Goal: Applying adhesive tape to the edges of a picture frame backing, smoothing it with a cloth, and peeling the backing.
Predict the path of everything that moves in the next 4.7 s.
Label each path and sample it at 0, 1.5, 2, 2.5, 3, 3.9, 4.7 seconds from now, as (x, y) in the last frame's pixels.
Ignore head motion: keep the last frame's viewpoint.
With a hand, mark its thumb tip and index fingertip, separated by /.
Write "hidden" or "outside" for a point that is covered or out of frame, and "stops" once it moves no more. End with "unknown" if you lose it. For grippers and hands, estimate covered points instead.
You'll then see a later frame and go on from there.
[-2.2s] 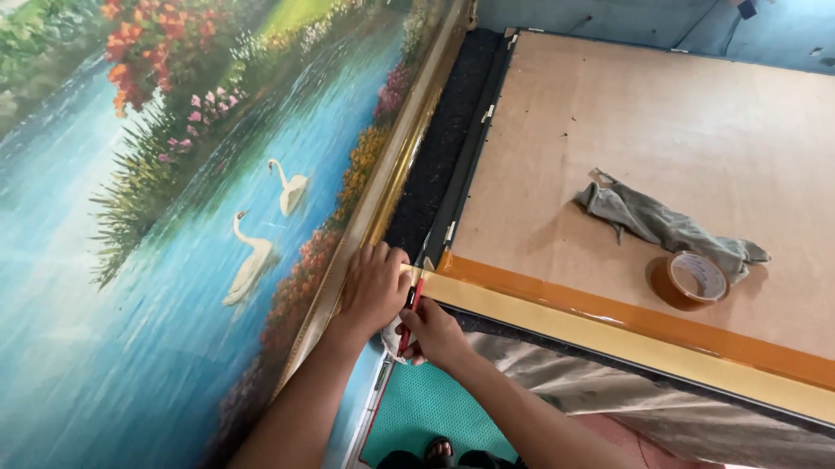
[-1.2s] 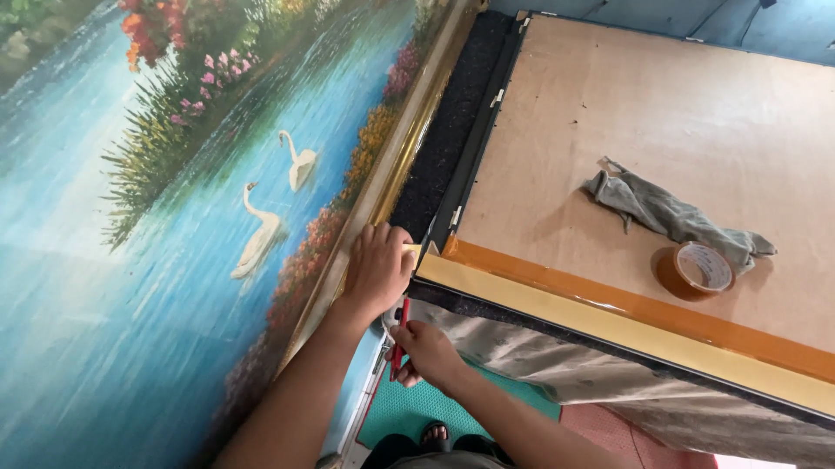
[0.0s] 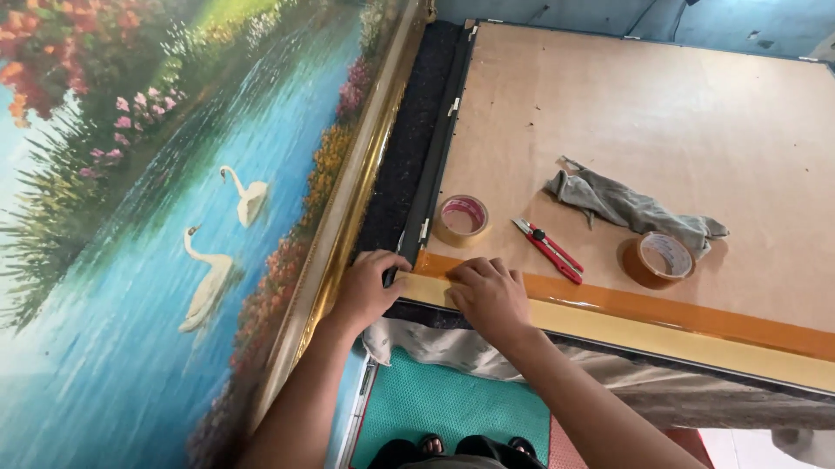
left hand: (403, 283)/(409, 272) (402, 284)/(403, 285) (404, 289)/(403, 286) (390, 289)/(364, 255) (453, 338)/(440, 299) (449, 326)/(418, 291) (468, 342)/(447, 302)
right hand: (457, 291)/(453, 278) (451, 291)/(452, 283) (470, 307)/(475, 301) (470, 304)/(478, 299) (472, 303)/(479, 298) (474, 295)/(478, 294) (486, 315)/(482, 296)

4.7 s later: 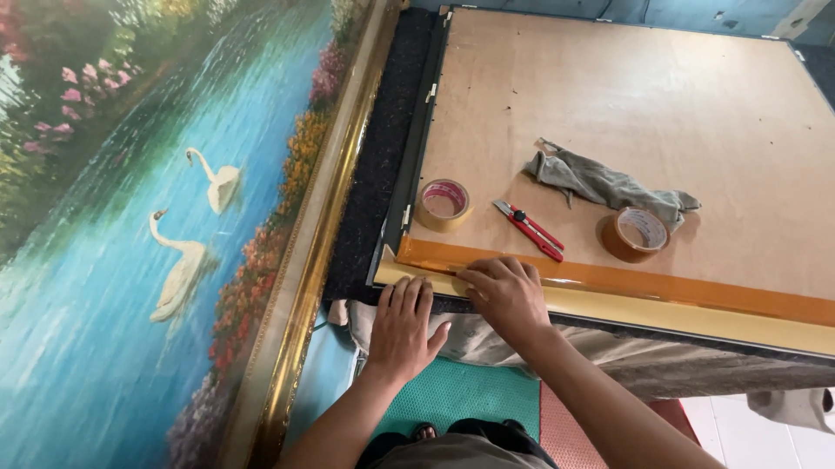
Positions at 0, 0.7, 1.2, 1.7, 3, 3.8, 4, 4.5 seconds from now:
long yellow tape strip: (624, 311) (642, 317) (656, 318) (665, 320) (681, 322) (672, 320) stops
left hand: (450, 322)/(429, 283) (500, 343)/(494, 298) (534, 346)/(527, 294) (575, 360)/(575, 304) (569, 302)/(569, 281) (397, 276)/(401, 257) (386, 276)/(387, 264) (388, 280)/(385, 282)
right hand: (468, 294)/(463, 275) (501, 293)/(492, 276) (542, 294)/(538, 284) (604, 333)/(600, 314) (634, 311)/(632, 295) (544, 302)/(540, 286) stops

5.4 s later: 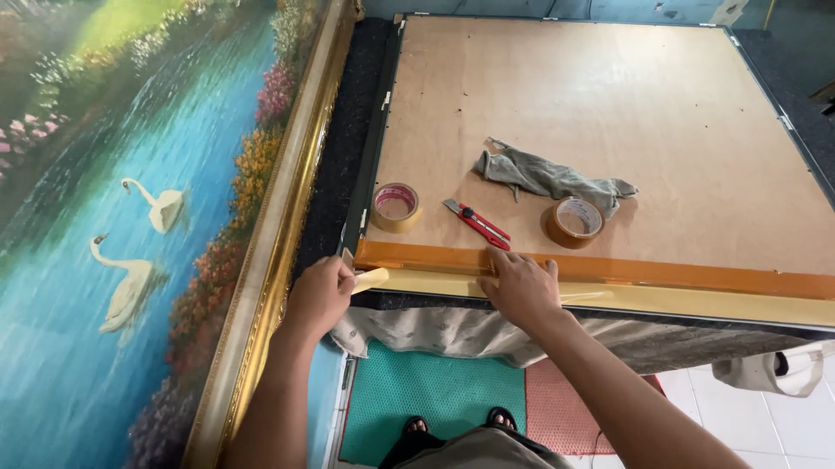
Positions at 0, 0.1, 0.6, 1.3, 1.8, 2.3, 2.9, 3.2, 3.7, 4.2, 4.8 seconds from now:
long yellow tape strip: (603, 297) (601, 300) (621, 308) (675, 335) (689, 341) (623, 323) (603, 302) (602, 302) (594, 300) (602, 298) (604, 299)
left hand: (350, 283)/(344, 288) (354, 284)/(351, 294) (392, 294)/(400, 295) (513, 349)/(509, 349) (465, 358)/(452, 368) (345, 296)/(337, 296) (331, 286)/(309, 253) (337, 283)/(313, 257) stops
right hand: (486, 282)/(489, 252) (486, 277)/(489, 250) (527, 294)/(531, 282) (563, 308)/(543, 318) (599, 311)/(584, 309) (582, 310)/(562, 311) (468, 350)/(462, 340) (476, 346)/(488, 325) (529, 356)/(552, 310) (593, 354)/(625, 310) (597, 349)/(624, 306)

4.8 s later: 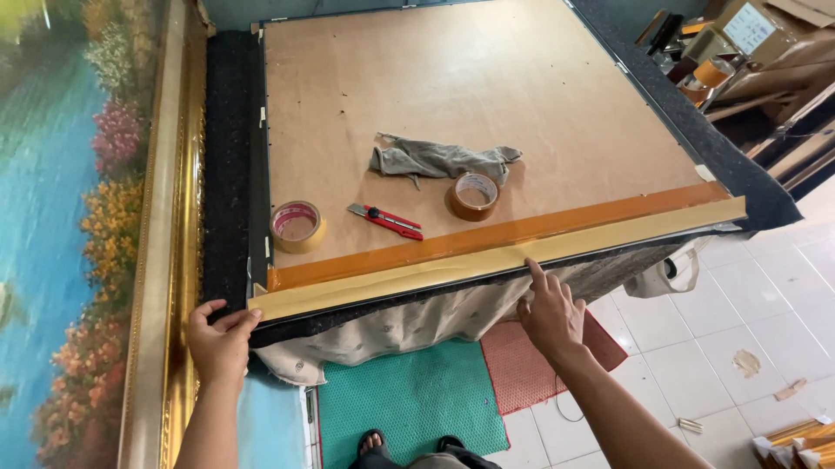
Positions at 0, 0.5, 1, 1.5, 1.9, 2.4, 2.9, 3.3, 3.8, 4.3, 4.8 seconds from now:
long yellow tape strip: (511, 257) (510, 254) (504, 254) (501, 257) (499, 258) (498, 258) (494, 256) (496, 257) (506, 255) stops
left hand: (253, 316)/(223, 305) (253, 313)/(214, 310) (255, 309)/(220, 307) (252, 314)/(216, 311) (253, 314)/(216, 313) (254, 316)/(218, 310) (255, 317)/(221, 311) (262, 315)/(256, 304) (260, 317)/(256, 309) (257, 316)/(252, 308) (259, 317)/(244, 305)
right hand: (519, 303)/(532, 258) (513, 302)/(521, 260) (481, 306)/(486, 264) (482, 307)/(485, 265) (481, 308)/(485, 264) (479, 310)/(483, 264) (447, 293)/(448, 268) (378, 287)/(370, 266) (449, 266)/(446, 257) (450, 261)/(448, 257) (468, 275)/(458, 244)

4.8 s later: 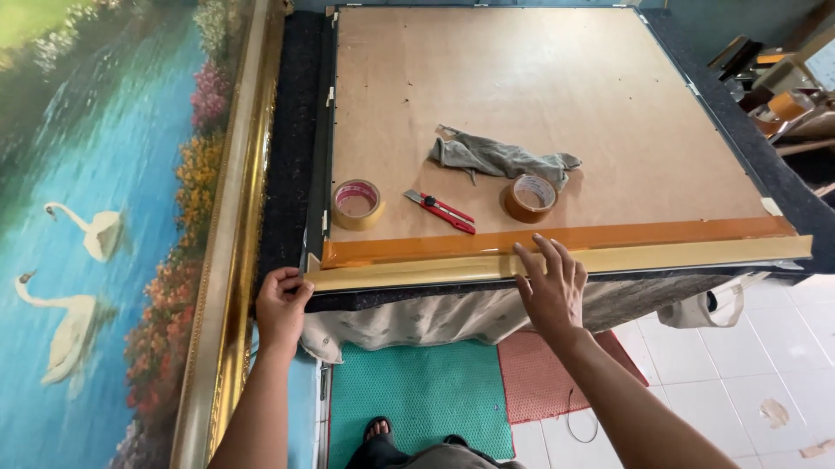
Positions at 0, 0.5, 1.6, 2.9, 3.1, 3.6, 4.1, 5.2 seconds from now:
long yellow tape strip: (564, 262) (562, 266) (565, 263) (524, 257) (523, 259) (545, 261) (573, 263) (567, 265)
left hand: (312, 286)/(299, 272) (312, 285)/(298, 273) (309, 285)/(279, 271) (303, 280)/(289, 278) (296, 280)/(289, 280) (312, 280)/(289, 284) (496, 311)/(492, 274) (595, 311)/(597, 260)
right hand: (519, 276)/(516, 244) (593, 290)/(594, 268) (536, 296)/(523, 271) (343, 311)/(314, 277) (332, 312)/(300, 275) (430, 322)/(412, 281) (543, 305)/(532, 268) (611, 290)/(614, 259)

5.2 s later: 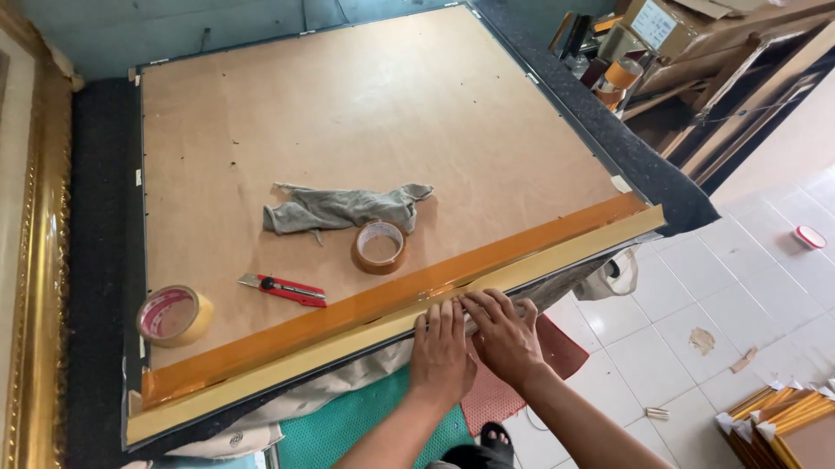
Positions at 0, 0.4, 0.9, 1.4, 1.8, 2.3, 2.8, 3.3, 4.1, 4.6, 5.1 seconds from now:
long yellow tape strip: (424, 313) (426, 309) (429, 309) (429, 307) (425, 311) (427, 312) (447, 310) (472, 312) (438, 309) stops
left hand: (466, 353)/(451, 301) (491, 340)/(476, 290) (531, 327)/(517, 276) (566, 311)/(553, 260) (586, 304)/(574, 253) (597, 299)/(589, 246) (584, 303)/(579, 257) (541, 314)/(537, 276) (577, 306)/(564, 261) (617, 291)/(610, 243) (614, 290)/(611, 238)
right hand: (474, 328)/(467, 295) (503, 314)/(491, 283) (544, 300)/(531, 270) (580, 280)/(570, 252) (597, 272)/(592, 243) (674, 216)/(667, 210) (703, 218)/(699, 223) (763, 233)/(749, 236) (688, 219)/(683, 216) (682, 218)/(682, 204) (679, 215)/(680, 205)

